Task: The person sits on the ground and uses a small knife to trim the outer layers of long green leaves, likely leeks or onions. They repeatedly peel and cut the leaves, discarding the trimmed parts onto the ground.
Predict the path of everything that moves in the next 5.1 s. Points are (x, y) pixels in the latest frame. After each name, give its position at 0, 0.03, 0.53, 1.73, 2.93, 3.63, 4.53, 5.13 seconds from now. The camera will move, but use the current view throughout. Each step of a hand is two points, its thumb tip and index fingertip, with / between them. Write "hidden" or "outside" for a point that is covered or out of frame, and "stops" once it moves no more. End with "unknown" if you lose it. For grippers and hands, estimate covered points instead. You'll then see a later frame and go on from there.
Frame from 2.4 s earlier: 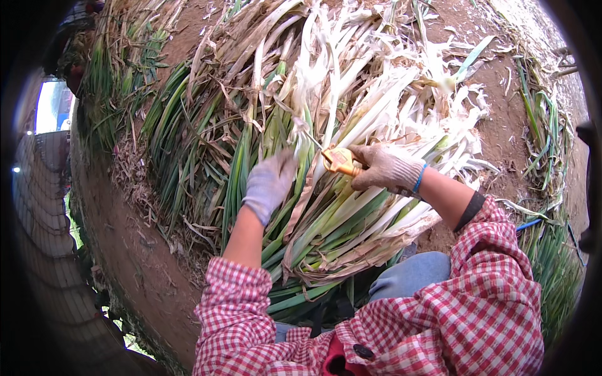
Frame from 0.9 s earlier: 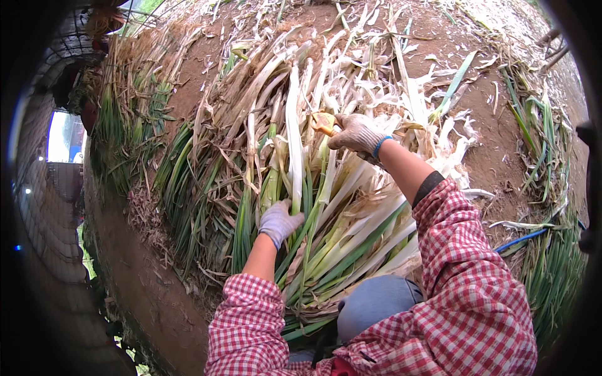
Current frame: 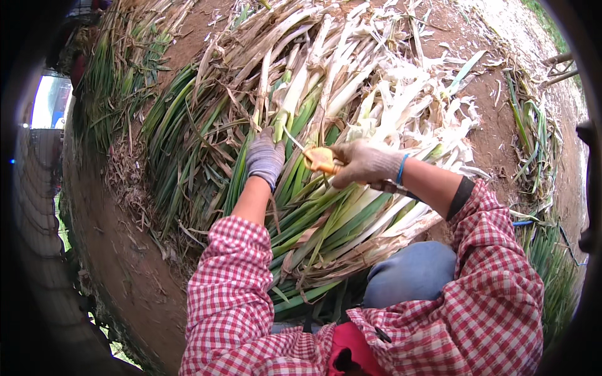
orange air blow gun with blue hose: (322, 160) (321, 163) (339, 108) (362, 100) (357, 80) (359, 140) (361, 47) (368, 80)
long white and green leek: (286, 111) (286, 111) (293, 113) (304, 126) (306, 125) (291, 130) stops
long white and green leek: (318, 122) (318, 122) (318, 122) (318, 122) (318, 122) (317, 134) (329, 115) (331, 138)
left hand: (284, 143)/(271, 130) (283, 142)/(269, 128) (289, 148)/(268, 133) (294, 178)/(274, 165) (295, 176)/(276, 163) (310, 163)/(297, 148) (311, 165)/(296, 155) (309, 189)/(304, 176)
right hand: (338, 177)/(330, 156) (338, 180)/(330, 159) (350, 132)/(347, 119) (370, 126)/(373, 113) (359, 105)/(366, 97) (375, 165)/(371, 148) (362, 68)/(373, 65) (379, 103)/(381, 91)

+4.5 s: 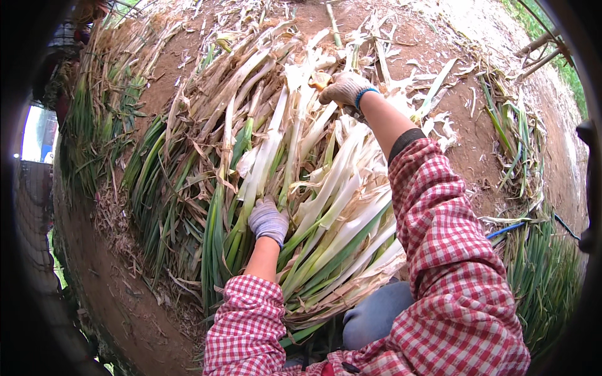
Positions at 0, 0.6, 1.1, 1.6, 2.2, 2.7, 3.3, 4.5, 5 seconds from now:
orange air blow gun with blue hose: (322, 82) (332, 118) (331, 117) (285, 222) (274, 256) (262, 201) (247, 146) (327, 182) (349, 164)
long white and green leek: (289, 169) (293, 192) (298, 203) (262, 226) (262, 226) hidden hidden hidden hidden
long white and green leek: (224, 167) (224, 167) (224, 167) (227, 179) (232, 204) (239, 225) (249, 234) (229, 219) (226, 226)
left hand: (286, 210)/(269, 201) (287, 233)/(281, 219) (284, 245)/(283, 233) (230, 208)/(213, 198) (240, 233)/(236, 223) (251, 262)/(245, 255) (264, 282)/(262, 277) (255, 250)/(239, 235) (373, 253)/(376, 255)
right hand: (324, 104)/(337, 99) (344, 141)/(347, 126) (340, 143)/(344, 127) (311, 237)/(297, 200) (301, 270)/(287, 239) (283, 219)/(276, 191) (259, 167)/(267, 153) (332, 204)/(337, 195) (367, 161)/(364, 176)

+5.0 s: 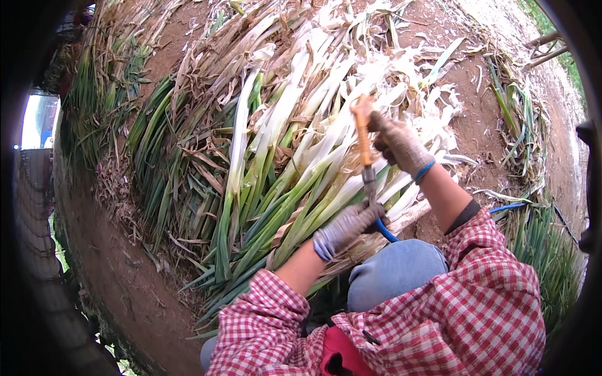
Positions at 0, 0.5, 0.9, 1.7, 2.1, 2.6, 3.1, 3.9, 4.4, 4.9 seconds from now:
orange air blow gun with blue hose: (362, 115) (494, 190) (483, 184) stops
long white and green leek: (270, 136) (281, 120) (257, 111) hidden hidden hidden hidden hidden hidden hidden
long white and green leek: (234, 174) (245, 120) (246, 119) hidden hidden hidden hidden hidden hidden hidden
bundle of peeled leeks: (334, 183) (334, 183) (334, 183) (359, 180) (361, 179) (372, 194) (379, 211) (509, 266) (485, 349) (454, 315)
left hand: (382, 207)/(385, 212) (282, 138)/(248, 108) (259, 141)/(232, 112) (340, 141)/(313, 124) (352, 140)/(327, 134) (358, 160)/(340, 138) (360, 175)/(360, 156) unknown
right hand: (380, 114)/(375, 130) (493, 186)/(495, 199) (438, 183)/(453, 171) (426, 180)/(407, 184) (411, 183)/(394, 179) (410, 195)/(398, 190) (408, 186)/(390, 184) (502, 339)/(495, 337) outside outside

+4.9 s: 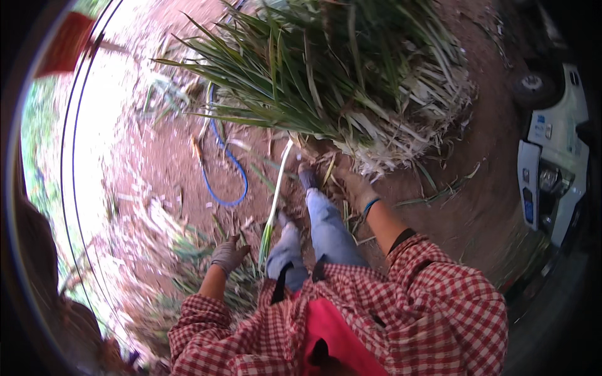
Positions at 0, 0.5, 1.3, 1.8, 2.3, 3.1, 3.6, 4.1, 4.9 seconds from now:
orange air blow gun with blue hose: (197, 147) (197, 147) (197, 147) (197, 147) (197, 147) (197, 147) (197, 147) (195, 148) (160, 297)
long white and green leek: (274, 207) (274, 207) (287, 217) (272, 220) (140, 285) hidden hidden hidden hidden
left hand: (251, 249)/(238, 235) (256, 288)/(250, 283) (294, 202)/(282, 196) (275, 209)/(273, 209) (134, 280)/(136, 281) (245, 224)/(238, 212) (219, 279)/(216, 274) (212, 249)/(211, 244) (183, 294)/(177, 279)
right hand: (337, 170)/(333, 176) (319, 205)/(323, 209) (309, 223)/(316, 222) (311, 204)/(315, 205) (307, 202)/(305, 202) (273, 203)/(279, 197) (213, 234)/(218, 220) (216, 211)/(217, 193) (175, 282)/(176, 276)

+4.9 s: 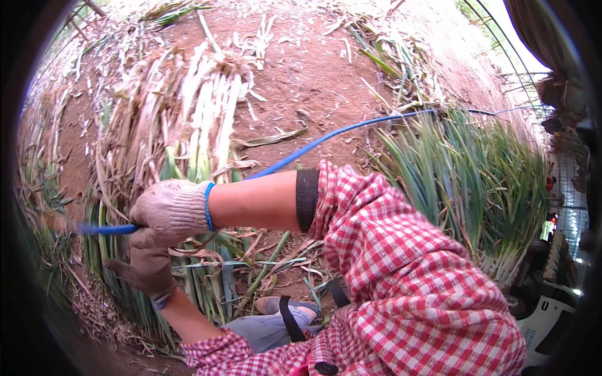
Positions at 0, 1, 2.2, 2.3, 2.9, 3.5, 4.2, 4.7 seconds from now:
orange air blow gun with blue hose: (55, 222) (145, 261) (208, 131) (224, 123) (295, 201) (251, 135) (268, 163) (260, 133)
long white and green leek: hidden hidden hidden hidden (218, 193) (218, 173) (228, 178) (265, 189)
left hand: (107, 263)/(135, 228) (132, 249)/(143, 252) (253, 228)/(258, 219) (251, 226)/(249, 218) (229, 235)/(215, 225) (220, 199)/(208, 190) (237, 209)/(212, 193) (268, 209)/(248, 199)
right hand: (140, 242)/(149, 228) (228, 275)/(226, 257) (202, 217)/(187, 161) (208, 198)/(194, 146) (305, 217)/(301, 194) (260, 146)/(268, 132) (279, 168)/(282, 150) (269, 139)/(277, 131)

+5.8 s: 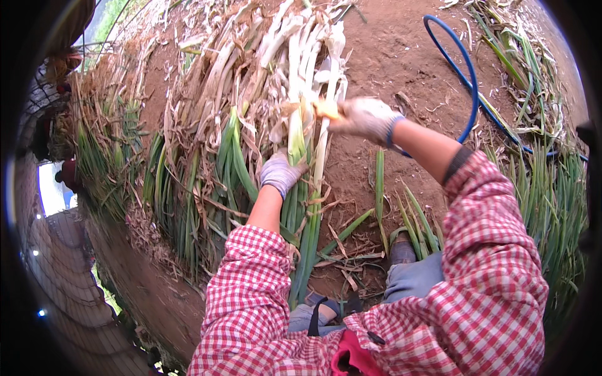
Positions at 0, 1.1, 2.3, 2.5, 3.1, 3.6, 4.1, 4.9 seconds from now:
orange air blow gun with blue hose: (325, 110) (316, 65) (316, 102) (364, 75) (372, 150) (365, 155) (371, 92) (336, 103)
long white and green leek: (318, 174) (318, 174) (318, 174) (338, 194) (333, 188) (335, 188) (351, 194) (360, 208)
long white and green leek: (296, 141) (301, 150) (307, 157) (328, 184) (323, 177) (325, 176) (341, 179) (347, 194)
left hand: (307, 167)/(286, 152) (305, 180)/(291, 164) (317, 184)/(298, 172) (330, 208)/(311, 187) (328, 212)/(315, 185) (337, 210)/(319, 184) (356, 218)/(337, 188) (302, 148)/(286, 131)
right hand: (331, 130)/(341, 115) (312, 82)/(329, 81) (326, 114)/(336, 99) (355, 96)/(368, 87) (378, 167)/(391, 139) (374, 169)/(383, 143) (373, 106)/(384, 96) (341, 123)/(352, 104)

